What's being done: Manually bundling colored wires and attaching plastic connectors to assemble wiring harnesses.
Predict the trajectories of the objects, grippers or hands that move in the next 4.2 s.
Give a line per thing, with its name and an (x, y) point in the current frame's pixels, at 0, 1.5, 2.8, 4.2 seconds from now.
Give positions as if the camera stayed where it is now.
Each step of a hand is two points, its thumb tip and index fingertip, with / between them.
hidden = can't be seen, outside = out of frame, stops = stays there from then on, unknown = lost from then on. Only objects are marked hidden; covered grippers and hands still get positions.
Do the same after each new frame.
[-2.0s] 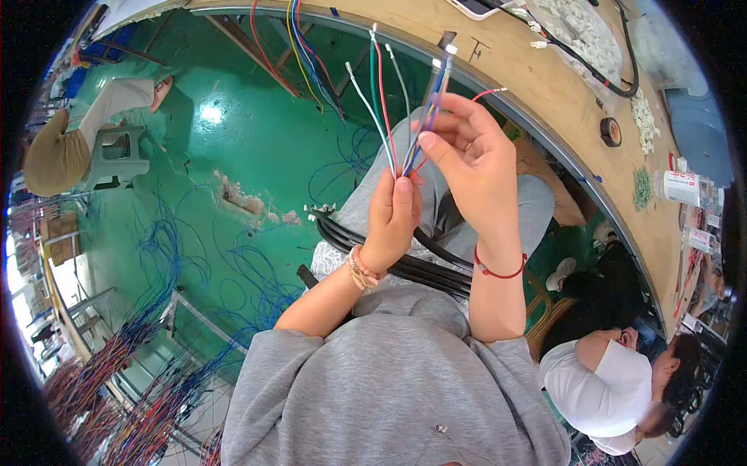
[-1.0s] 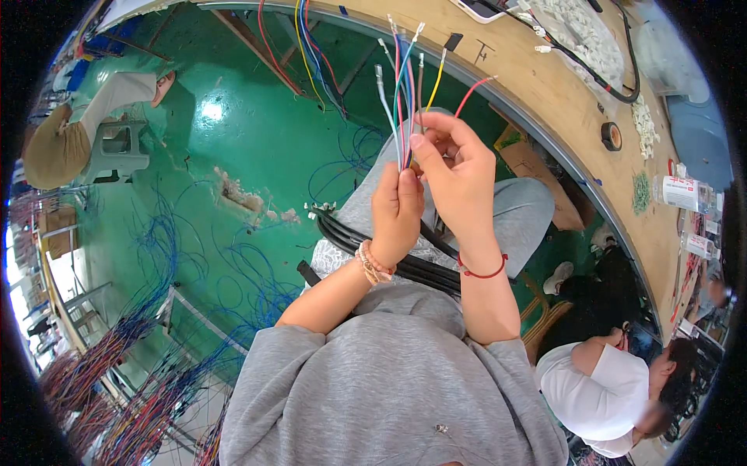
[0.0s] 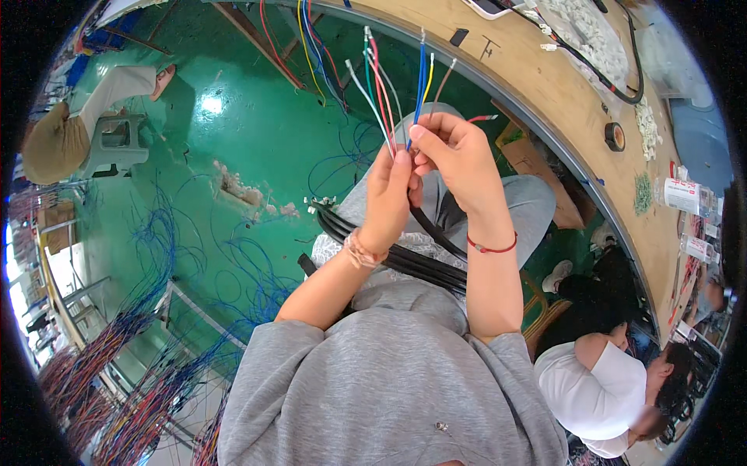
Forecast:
black-sleeved cable with colored wires: (409, 175) (392, 200) (457, 238) (373, 209)
left hand: (400, 151)/(415, 159) (600, 124)/(599, 121) (637, 145)/(636, 141) (310, 162)/(322, 153)
right hand: (416, 128)/(410, 128) (402, 145)/(395, 147) (411, 156)/(388, 140) (362, 157)/(356, 164)

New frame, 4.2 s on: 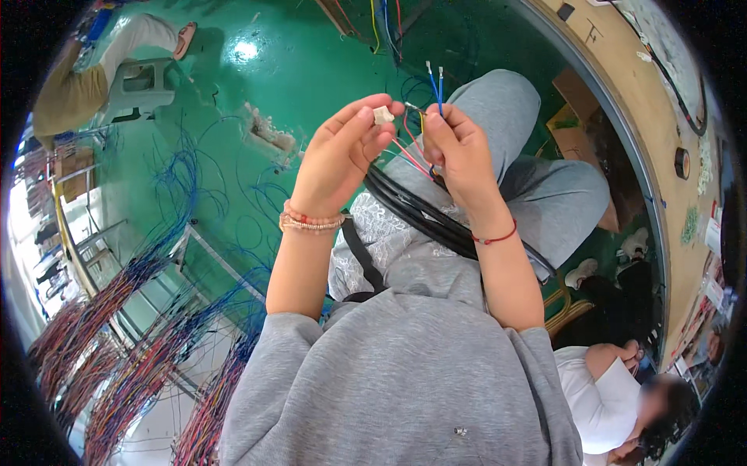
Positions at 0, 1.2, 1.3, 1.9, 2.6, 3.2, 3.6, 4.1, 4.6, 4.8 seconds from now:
white plastic connector: (383, 115) (381, 121) (385, 123) (391, 116) (375, 115) (386, 117) (395, 120) (405, 122) (398, 108) (402, 108)
left hand: (370, 110)/(385, 102) (384, 127)/(379, 111) (386, 128)/(380, 112) (388, 99)/(396, 94) (370, 92)/(376, 96) (383, 98)/(382, 102) (391, 102)/(388, 107) (398, 110)/(404, 108) (385, 102)/(399, 101) (393, 104)/(400, 100)
right hand: (431, 114)/(422, 121) (406, 131)/(405, 137) (403, 132)/(403, 138) (427, 116)/(409, 110) (414, 133)/(414, 131) (409, 137)/(411, 136) (413, 133)/(414, 134) (432, 114)/(429, 108) (435, 122)/(430, 125) (433, 123)/(433, 126)

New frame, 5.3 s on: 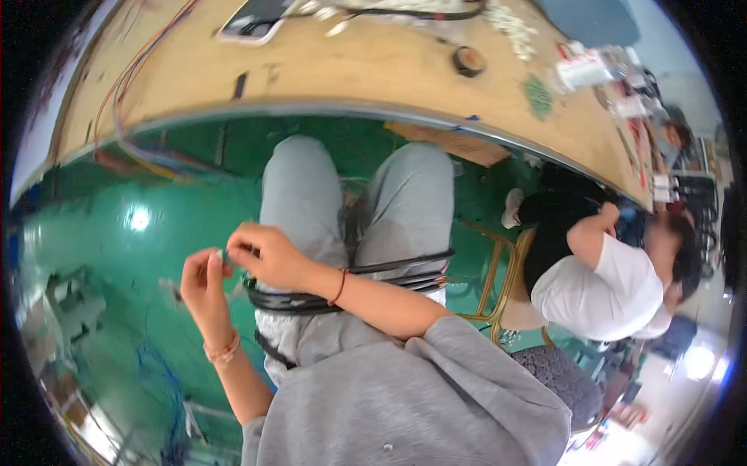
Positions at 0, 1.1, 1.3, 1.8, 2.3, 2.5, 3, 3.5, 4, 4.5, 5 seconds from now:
black-sleeved cable with colored wires: (356, 270) (279, 276) (267, 287) (265, 287) (269, 290) (272, 292) (272, 284) (274, 280) (276, 286) (277, 284) (269, 290)
white plastic connector: (221, 256) (213, 279) (223, 290) (228, 289) (232, 287) (227, 286) (217, 284) (223, 283) (226, 282) (230, 282) (230, 291)
left hand: (213, 257)/(216, 254) (211, 286)/(206, 277) (230, 291)/(224, 276) (233, 292)/(228, 283) (232, 286)/(223, 281) (234, 285)/(219, 277) (215, 290)/(209, 269) (228, 289)/(214, 269) (226, 286)/(217, 269) (230, 287)/(219, 272) (233, 296)/(215, 284)
right hand: (232, 253)/(234, 250) (455, 100)/(456, 98) (277, 259)/(273, 248) (251, 290)/(239, 285) (243, 298)/(236, 290) (242, 296)/(236, 288) (238, 289)/(230, 281) (242, 287)/(232, 280) (242, 289)/(234, 282) (244, 286)/(238, 276) (248, 300)/(235, 291)

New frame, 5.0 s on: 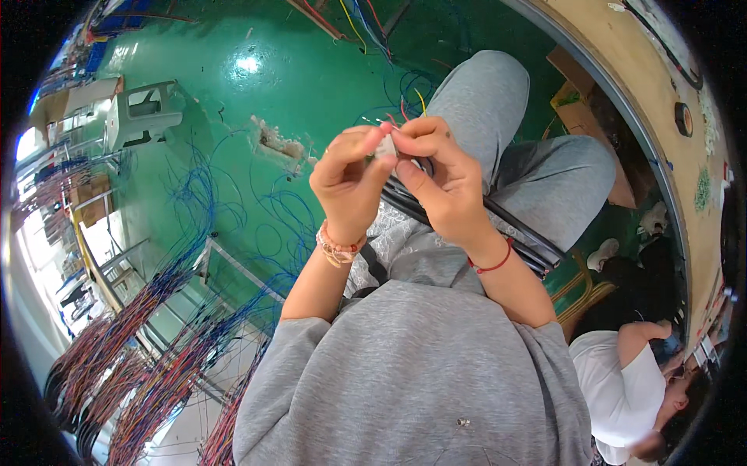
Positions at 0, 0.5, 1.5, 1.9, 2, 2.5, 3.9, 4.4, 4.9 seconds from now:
black-sleeved cable with colored wires: (434, 172) (437, 177) (435, 178) (440, 181) (443, 180) (439, 158) (426, 148) (461, 177) (442, 186)
white plastic connector: (386, 147) (383, 142) (392, 108) (466, 117) (484, 120) (401, 70) (368, 93) hidden hidden
left hand: (384, 154)/(375, 129) (386, 151)/(378, 127) (405, 122)/(411, 111) (468, 142)/(469, 125) (473, 142)/(474, 132) (421, 98)/(419, 82) (375, 98)/(381, 111) (347, 110)/(347, 108) (369, 137)/(372, 139)
right hand: (400, 168)/(393, 150) (399, 160)/(401, 149) (428, 117)/(415, 115) (473, 129)/(476, 103) (492, 123)/(494, 112) (430, 137)/(433, 107) (403, 105)/(397, 99) (383, 122)/(374, 113) (679, 139)/(684, 122)

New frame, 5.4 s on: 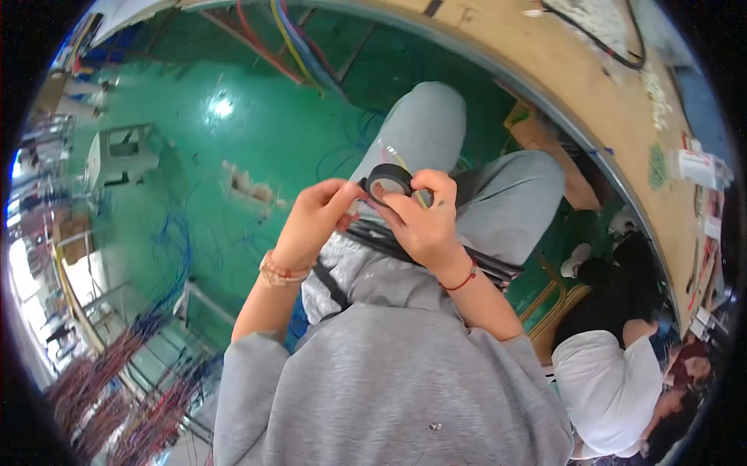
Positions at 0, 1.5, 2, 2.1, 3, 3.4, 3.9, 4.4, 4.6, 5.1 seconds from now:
black-sleeved cable with colored wires: (391, 224) (426, 219) (445, 176) (416, 161) (427, 202) (438, 211) (441, 210) (448, 209) (448, 211) (445, 215)
white plastic connector: hidden hidden (312, 177) (281, 175) hidden hidden hidden hidden hidden hidden
black tape roll: (389, 186) (418, 192) (357, 176) (324, 165) (348, 222) (335, 209) (343, 201) (347, 201) stops
left hand: (351, 186)/(362, 199) (353, 184)/(360, 178) (303, 173)/(311, 166) (277, 171)/(282, 161) (306, 173)/(313, 174) (314, 178)/(320, 179) (317, 177)/(322, 176) (330, 176)/(334, 188) (336, 174)/(336, 181) (333, 181)/(331, 185)
right hand: (383, 207)/(387, 196) (411, 188)/(408, 185) (348, 147)/(334, 141) (310, 141)/(297, 139) (340, 198)/(336, 199) (330, 182)/(320, 184) (342, 176)/(332, 177) (347, 173)/(340, 183) (346, 175)/(341, 189) (351, 200)/(357, 183)

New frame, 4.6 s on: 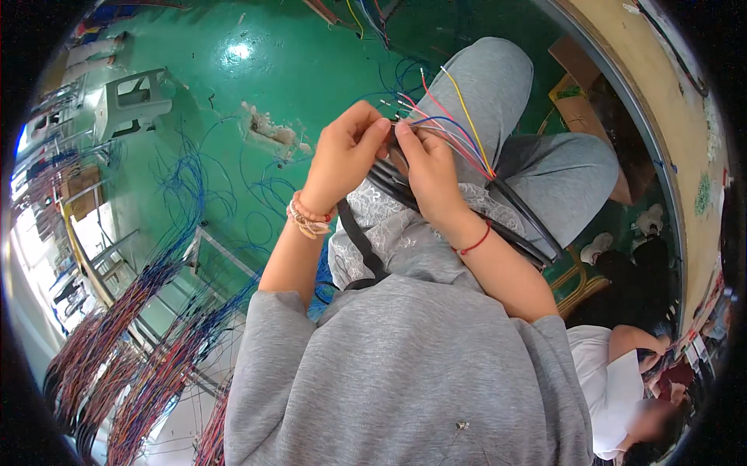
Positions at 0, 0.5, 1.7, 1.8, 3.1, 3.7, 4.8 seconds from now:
black-sleeved cable with colored wires: (495, 178) (490, 182) (470, 183) (470, 185) (490, 196) (472, 196) (458, 164)
white plastic connector: hidden hidden hidden hidden (372, 144) (377, 140) (351, 115)
black tape roll: (399, 157) (403, 165) (406, 144) (399, 158) (418, 169) (423, 165) (409, 151)
left hand: (387, 123)/(384, 131) (382, 131)/(378, 136) (384, 150)/(383, 148) (388, 153)/(386, 151) (402, 137)/(406, 135) (414, 141)/(420, 134) (402, 110)/(403, 107)
right hand: (399, 126)/(391, 142) (407, 158)/(413, 138) (415, 136)/(411, 117) (412, 141)/(407, 125) (434, 165)/(428, 141) (456, 169)/(448, 137) (439, 159)/(426, 128)

